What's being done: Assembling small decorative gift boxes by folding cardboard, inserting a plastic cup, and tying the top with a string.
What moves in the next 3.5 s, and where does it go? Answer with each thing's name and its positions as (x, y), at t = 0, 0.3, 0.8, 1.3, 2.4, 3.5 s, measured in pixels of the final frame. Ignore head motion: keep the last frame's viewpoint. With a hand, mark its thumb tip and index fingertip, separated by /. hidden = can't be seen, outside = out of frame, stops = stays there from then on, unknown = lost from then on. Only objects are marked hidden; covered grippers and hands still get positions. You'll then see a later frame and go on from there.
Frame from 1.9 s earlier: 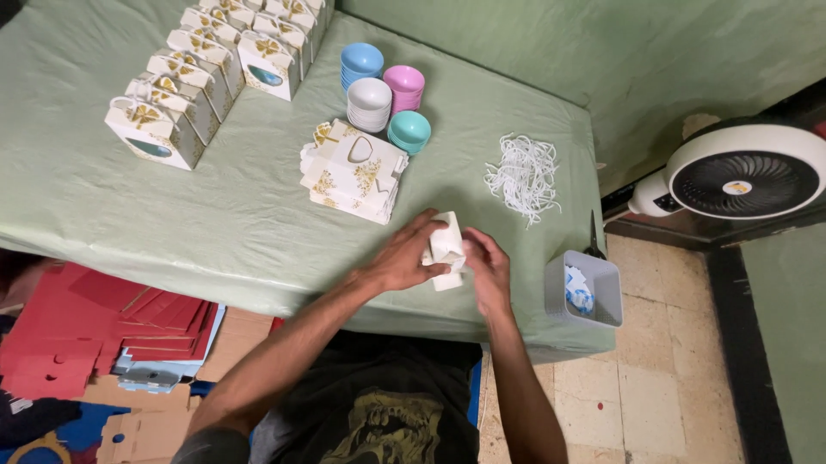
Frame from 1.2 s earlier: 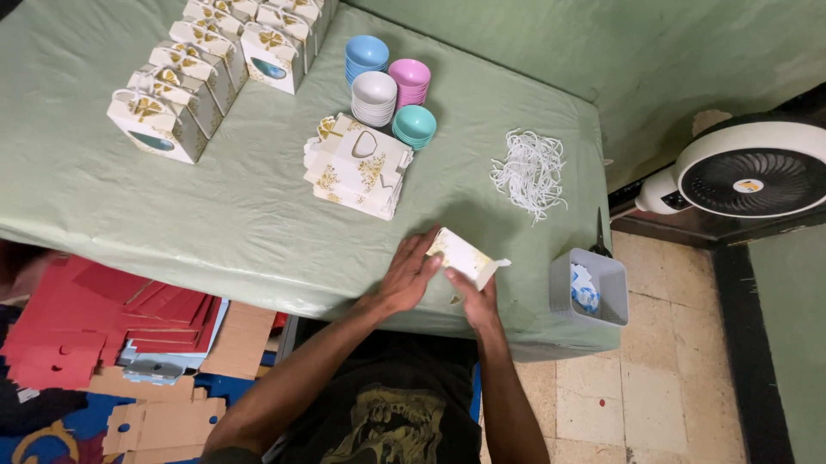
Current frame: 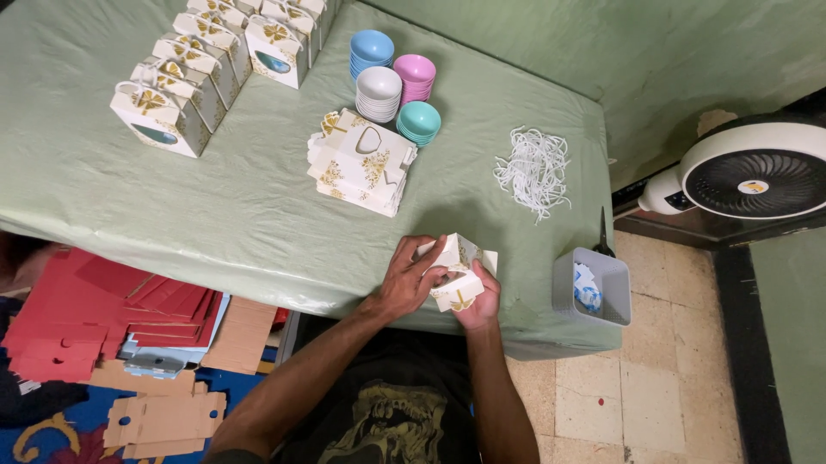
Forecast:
white and gold cardboard gift box: (457, 272) (456, 269) (454, 265) (444, 233) stops
left hand: (443, 270)/(444, 238) (439, 267)/(437, 233) (429, 257)/(436, 231) (409, 237)/(390, 216) (419, 258)/(422, 225) (419, 256)/(420, 222)
right hand: (480, 257)/(449, 260) (479, 256)/(449, 264) (491, 253)/(453, 251) (421, 287)/(467, 249) (510, 213)/(517, 194) (428, 141)/(424, 136)

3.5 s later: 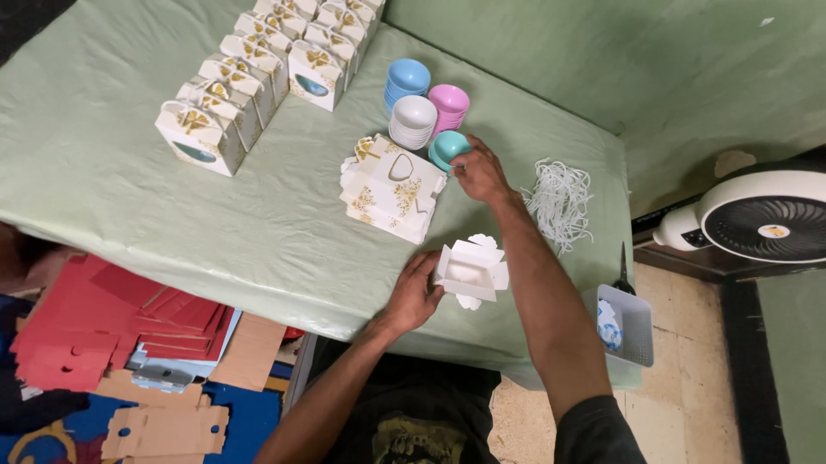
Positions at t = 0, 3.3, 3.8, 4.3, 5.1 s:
teal plastic cup: (449, 147) (482, 265) (491, 257) (483, 265) (462, 279)
right hand: (452, 169)/(448, 164) (498, 278)/(499, 258) (512, 271)/(509, 251) (515, 279)/(501, 257) (481, 298)/(471, 282)

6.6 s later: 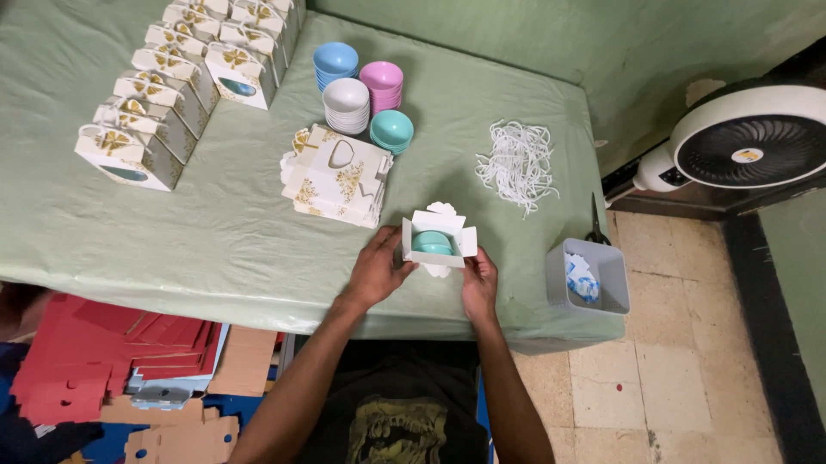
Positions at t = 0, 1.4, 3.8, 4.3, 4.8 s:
white and gold cardboard gift box: (438, 241) (435, 246) (437, 243) (440, 241) (449, 226)
left hand: (412, 264)/(406, 230) (417, 265)/(402, 253) (412, 265)/(408, 236) (415, 262)/(410, 234) (427, 251)/(419, 223)
right hand: (459, 258)/(458, 243) (565, 276)/(575, 269) unknown

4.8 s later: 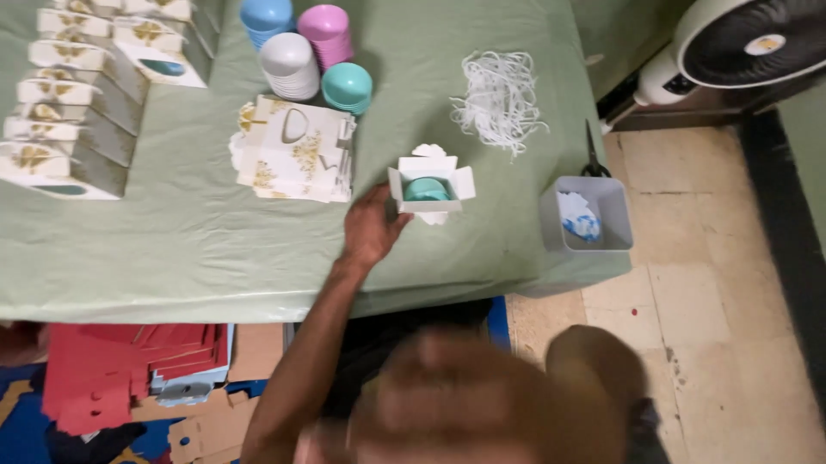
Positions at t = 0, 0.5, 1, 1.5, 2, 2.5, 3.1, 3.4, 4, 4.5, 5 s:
white and gold cardboard gift box: (430, 186) (432, 192) (435, 190) (434, 191) (433, 189) (435, 192) (411, 229) (409, 230) (417, 211) (388, 207) (388, 209)
teal plastic cup: (426, 191) (426, 191) (426, 191) (426, 191) (426, 191) (426, 191) (402, 234) (392, 229) stops
white string: hidden hidden hidden (525, 143) (502, 177) (490, 190) (489, 198) (500, 192) (483, 198) (472, 200) (471, 201)
left hand: (410, 216)/(397, 188) (409, 219)/(398, 188) (412, 220)/(400, 187) (411, 220)/(397, 187) (410, 220)/(397, 187) (410, 221)/(398, 188) (385, 254)/(377, 216) (381, 282)/(360, 207) (443, 239)/(442, 210) (409, 223)/(416, 201) (409, 226)/(414, 200)
right hand: (274, 389)/(265, 373) (507, 154)/(510, 147) (516, 153)/(524, 140) (525, 154)/(531, 138) (507, 205)/(513, 195) (502, 253)/(490, 248) (496, 233)/(492, 228) (518, 225)/(512, 215) (450, 237)/(451, 227) (429, 228)/(431, 217) (420, 224)/(422, 217)

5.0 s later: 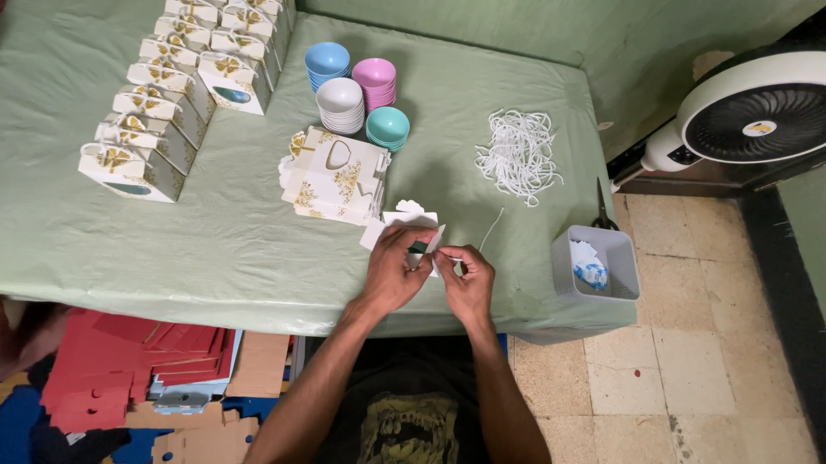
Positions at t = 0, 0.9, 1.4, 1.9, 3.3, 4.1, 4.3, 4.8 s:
white and gold cardboard gift box: (409, 238) (415, 241) (422, 239) (427, 241) (418, 257) (411, 255) (410, 252) (417, 247)
white string: (485, 238) (488, 236) (485, 234) (486, 235) (423, 223) (484, 259) stops
left hand: (427, 256)/(434, 232) (433, 259)/(443, 240) (443, 257)/(450, 251) (444, 262)/(451, 249) (415, 228)/(414, 210) (395, 242)/(389, 228) (395, 239)/(396, 237) (393, 237)/(399, 241)
right hand: (436, 255)/(439, 249) (443, 252)/(442, 251) (446, 259)/(447, 261) (453, 268)/(452, 267) (425, 231)/(427, 217) (415, 227)/(409, 216) (412, 235)/(410, 226) (410, 239)/(409, 239)

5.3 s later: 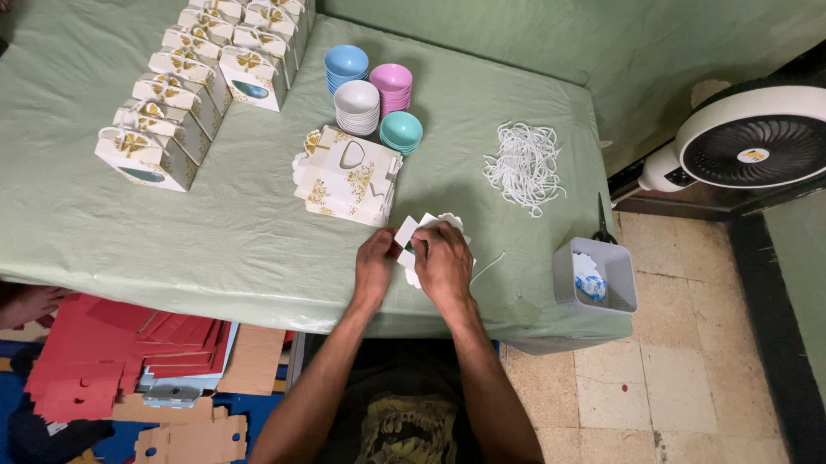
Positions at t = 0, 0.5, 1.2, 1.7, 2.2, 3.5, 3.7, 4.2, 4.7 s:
left hand: (388, 234)/(404, 237) (402, 239)/(409, 236) (397, 229)/(401, 234) (398, 238)/(406, 237) stops

